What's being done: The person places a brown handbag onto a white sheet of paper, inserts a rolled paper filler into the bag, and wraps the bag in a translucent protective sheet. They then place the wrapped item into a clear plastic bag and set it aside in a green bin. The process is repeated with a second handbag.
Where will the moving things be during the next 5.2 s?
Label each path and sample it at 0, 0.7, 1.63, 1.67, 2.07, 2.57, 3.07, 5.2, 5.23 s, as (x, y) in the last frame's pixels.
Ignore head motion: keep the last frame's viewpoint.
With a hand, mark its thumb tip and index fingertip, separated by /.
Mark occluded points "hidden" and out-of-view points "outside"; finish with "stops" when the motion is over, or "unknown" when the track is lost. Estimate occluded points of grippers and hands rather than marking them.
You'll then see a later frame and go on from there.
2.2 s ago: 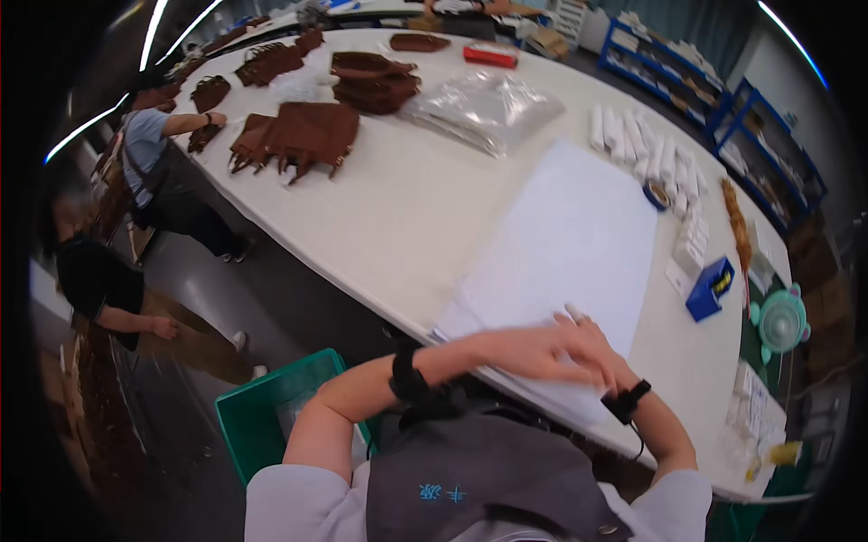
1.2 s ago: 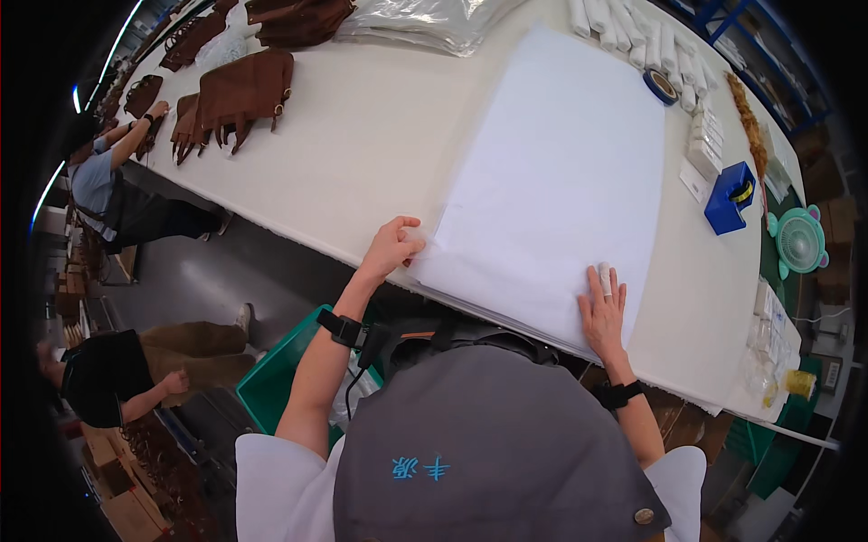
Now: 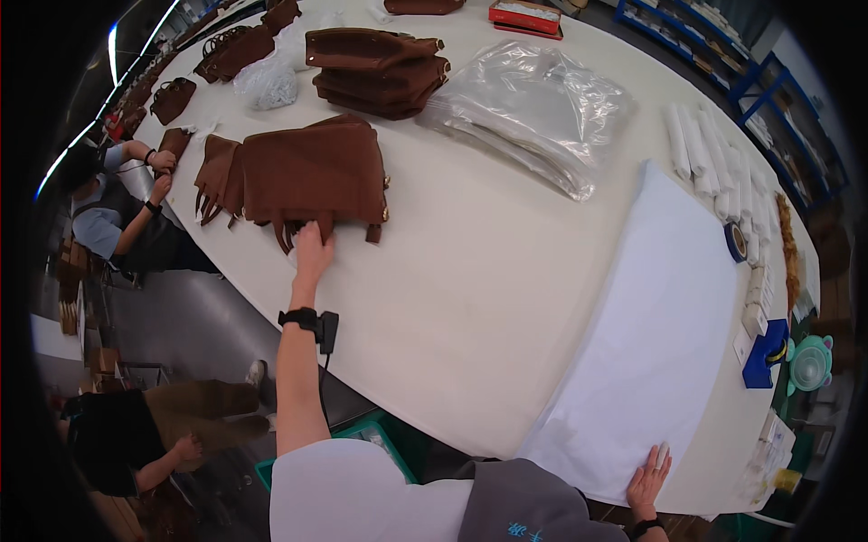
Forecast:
brown handbag: (312, 173) (611, 289) (691, 373) stops
translucent white wrapping sheet: (648, 332) (648, 332) (648, 332) (648, 332) (648, 332) (612, 374) (599, 334) stops
left hand: (332, 235)/(322, 230) (558, 348)/(538, 330) (578, 343)/(590, 319) (578, 344)/(590, 322) (565, 395)/(565, 384) (531, 435)/(541, 425) (602, 361)/(600, 324) (656, 320)/(649, 311) (654, 321)/(648, 310)
right hand: (641, 467)/(657, 447) (637, 458)/(653, 439) (693, 414)/(703, 396) (692, 413)/(702, 395) (681, 435)/(687, 422) (615, 497)/(622, 480) (715, 399)/(713, 385) (726, 365)/(719, 352) (724, 366)/(718, 351)

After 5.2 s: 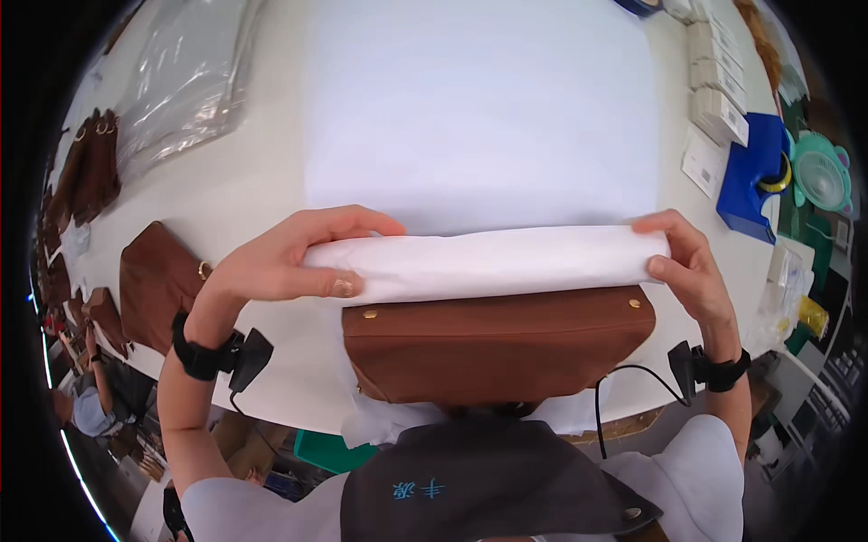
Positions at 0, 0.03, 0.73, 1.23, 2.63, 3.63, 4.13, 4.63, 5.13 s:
brown handbag: (498, 350) (498, 350) (508, 354) (511, 355) (491, 333) (486, 241) (487, 241) (486, 226) (493, 235)
rolled white paper filler: (488, 264) (490, 263) (510, 297) (508, 299) (508, 256) hidden hidden hidden hidden
left hand: (365, 287)/(392, 235) (367, 288)/(389, 234) (401, 388)/(421, 271) (399, 376)/(434, 273) (468, 257)/(435, 261) (461, 157)/(451, 114) (476, 238)/(482, 164) (494, 227)/(509, 162) (506, 229)/(523, 167)
right hand: (649, 264)/(634, 224) (646, 267)/(631, 223) (636, 390)/(632, 286) (608, 367)/(614, 275) (546, 259)/(567, 255) (540, 139)/(551, 119) (533, 150)/(547, 119) (564, 122)/(556, 105) (665, 170)/(653, 129)

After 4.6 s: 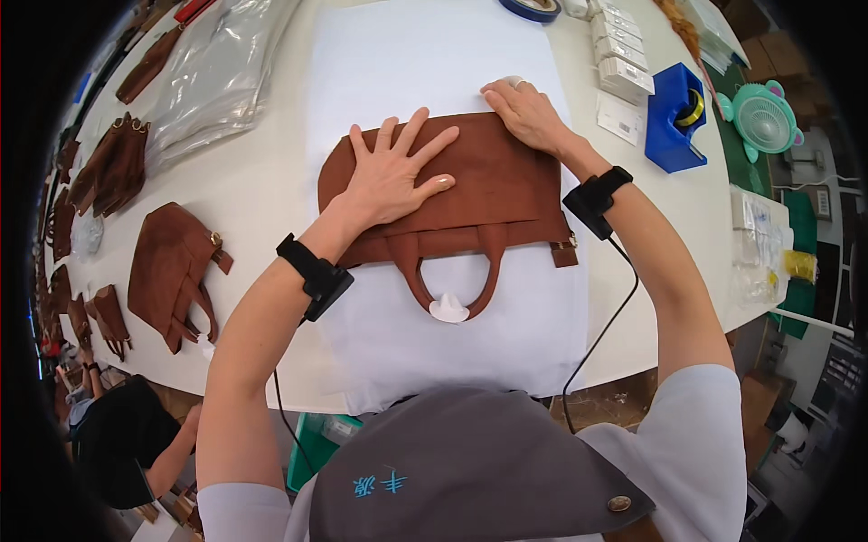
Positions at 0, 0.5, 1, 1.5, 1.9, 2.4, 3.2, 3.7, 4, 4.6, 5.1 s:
translucent white wrapping sheet: (441, 102) (441, 102) (441, 102) (414, 110) (423, 103) (424, 106) (436, 193) (440, 193) (438, 193) (450, 228) (466, 285)
left hand: (449, 181)/(453, 131) (457, 180)/(464, 133) (456, 182)/(459, 131) (460, 192)/(462, 141) (464, 190)/(469, 139) (461, 164)/(458, 122) (342, 143)/(329, 110) (341, 162)/(348, 113) (426, 260)/(438, 214) (427, 250)/(440, 206) (420, 246)/(432, 204)
right hand: (492, 102)/(489, 97) (573, 116)/(566, 98) (582, 137)/(577, 123) (468, 56)/(448, 40) (453, 17)/(449, 12) (530, 178)/(531, 161) (522, 248)/(497, 210) (523, 246)/(498, 208) (531, 278)/(537, 229) (568, 330)/(572, 301) (601, 363)/(590, 336)

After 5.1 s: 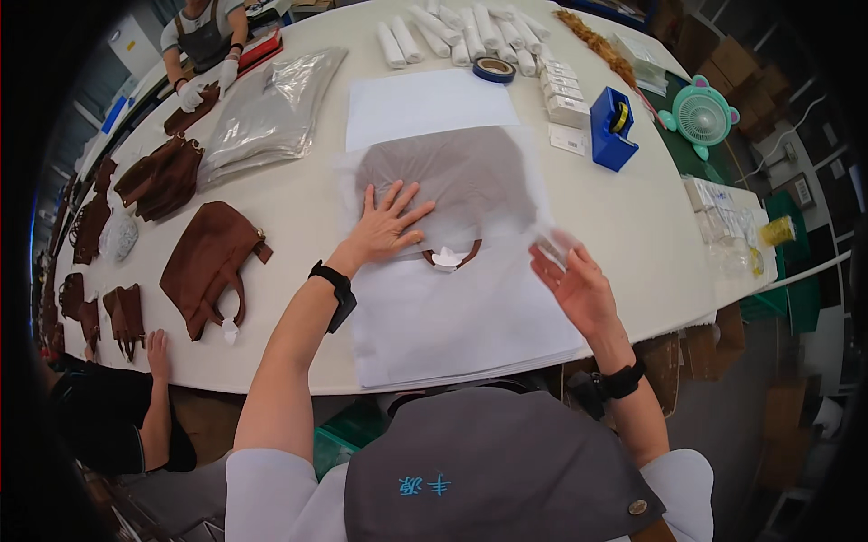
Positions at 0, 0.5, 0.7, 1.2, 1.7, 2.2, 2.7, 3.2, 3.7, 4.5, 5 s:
translucent white wrapping sheet: (454, 237) (437, 212) (434, 211) (430, 215) (442, 211) (439, 209) (456, 196) (437, 202) stops
piece of clear tape: hidden hidden hidden hidden hidden hidden hidden hidden (569, 146) (432, 186) (446, 189)
left hand: (420, 234)/(428, 204) (410, 239)/(424, 206) (412, 241)/(424, 207) (306, 223)/(300, 202) (435, 255)/(432, 211) (436, 251)/(432, 207) (442, 251)/(439, 209) (443, 247)/(440, 206) (443, 250)/(441, 207) (441, 255)/(436, 212) (411, 224)/(382, 190)
right hand: (564, 256)/(549, 240) (473, 192)/(477, 188) (468, 185)/(475, 181) (464, 187)/(468, 182) (540, 176)/(549, 174) (571, 221)/(573, 216) (621, 137)/(629, 138) (637, 149)/(634, 146) (580, 148)/(578, 152) (446, 193)/(440, 177) (493, 148)/(510, 135)

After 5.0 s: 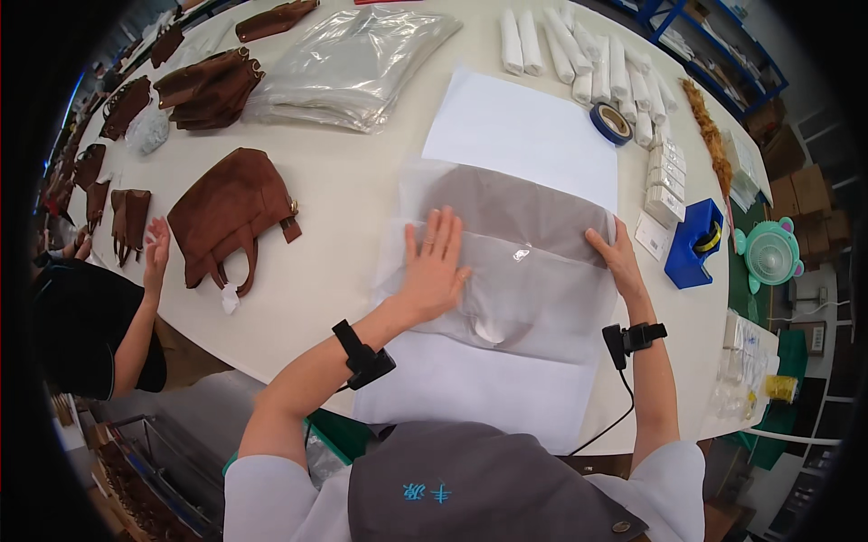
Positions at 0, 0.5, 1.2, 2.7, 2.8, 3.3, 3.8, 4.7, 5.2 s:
brown handbag: (513, 237) (511, 268) (503, 312) stops
translucent white wrapping sheet: (505, 260) (504, 292) (494, 336) stops
clear plastic bag: (353, 65) (353, 65) (354, 59) (404, 126) (410, 126) (572, 43) (515, 147) (512, 199) (530, 227)
piece of clear tape: (522, 252) (523, 289) hidden hidden hidden hidden hidden hidden hidden
left hand: (468, 270)/(453, 221) (446, 275)/(410, 225) (363, 121)/(359, 106) (488, 151)/(481, 150) (497, 160)/(493, 155) outside (412, 160)/(417, 162) (421, 247)/(411, 238) (397, 275)/(395, 267)
right hand: (589, 228)/(606, 213) (592, 262)/(596, 254) (647, 305)/(640, 316) (496, 166)/(499, 178) (512, 162)/(516, 181) (753, 118)/(744, 99) (626, 215)/(621, 213) (602, 260)/(603, 282) (608, 323)/(611, 328)

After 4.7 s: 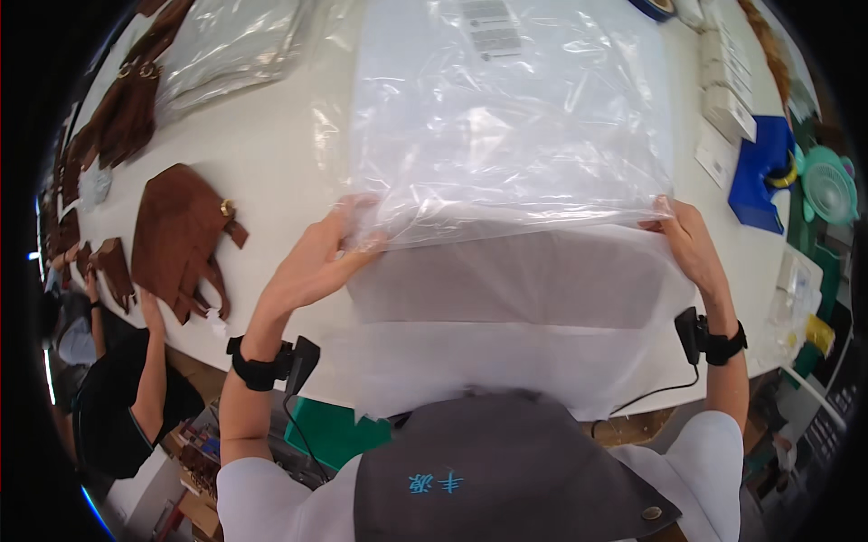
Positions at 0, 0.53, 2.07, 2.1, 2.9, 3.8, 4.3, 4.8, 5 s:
brown handbag: (513, 291) (513, 291) (513, 291) (513, 291) (513, 338) (537, 183) stops
translucent white wrapping sheet: (505, 314) (505, 314) (505, 314) (505, 314) (508, 345) (534, 200) stops
clear plastic bag: (502, 115) (537, 153) (521, 204) (525, 206) (505, 307) (525, 237) (524, 234) (564, 320) (552, 308)
white barcode label card: (713, 153) (713, 153) (713, 153) (713, 153) (713, 153) (713, 153) (713, 158) (594, 261) (618, 139)
left hand: (372, 232)/(366, 205) (362, 260)/(358, 247) (366, 322)/(345, 282) (366, 323)/(345, 284) (399, 416)/(408, 405) (456, 332)/(452, 270) (522, 330)/(537, 312) (577, 385)/(579, 384) (573, 396)/(569, 388)
right hand: (650, 200)/(648, 223) (654, 281)/(658, 286) (633, 335)/(638, 347) (634, 335)/(637, 347) (594, 408)/(579, 418) (695, 270)/(694, 259) (700, 196)/(704, 175) (578, 312)/(594, 271) (583, 198)/(615, 150)

